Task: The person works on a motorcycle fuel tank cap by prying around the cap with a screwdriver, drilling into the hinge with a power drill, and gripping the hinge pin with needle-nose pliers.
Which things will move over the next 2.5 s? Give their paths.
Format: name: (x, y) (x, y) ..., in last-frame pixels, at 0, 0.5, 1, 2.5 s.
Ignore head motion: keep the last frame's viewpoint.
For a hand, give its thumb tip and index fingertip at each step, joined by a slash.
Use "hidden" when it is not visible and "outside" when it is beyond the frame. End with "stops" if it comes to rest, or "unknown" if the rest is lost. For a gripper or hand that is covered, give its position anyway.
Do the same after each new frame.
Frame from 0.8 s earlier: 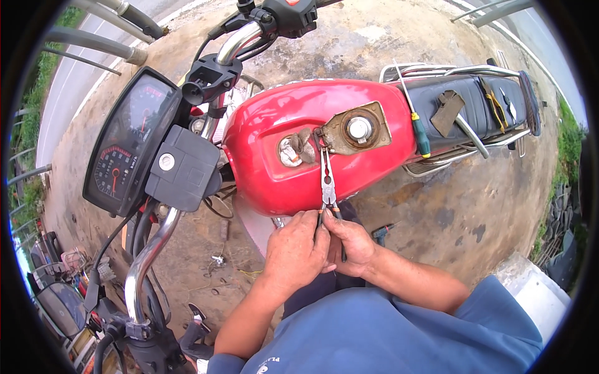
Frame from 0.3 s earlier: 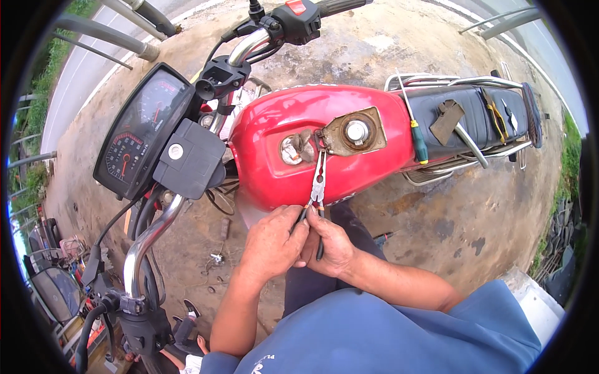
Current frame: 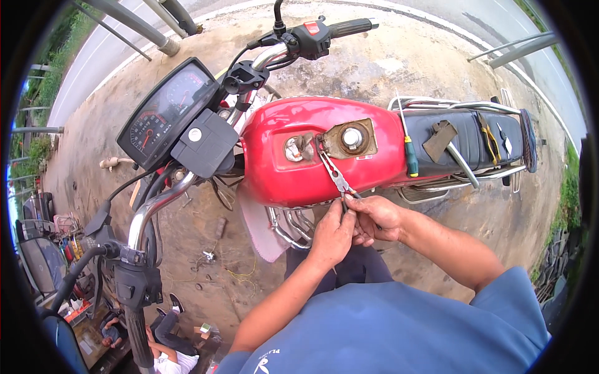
needle-nose pliers: (342, 183) (346, 179) (400, 214) (512, 151)
left hand: (350, 209)/(350, 205) (354, 190)/(363, 192) (351, 219)/(352, 210) (371, 241)/(367, 237)
right hand: (346, 194)/(343, 222) (354, 187)/(352, 208) (410, 237)/(420, 221) (513, 162)/(518, 161)

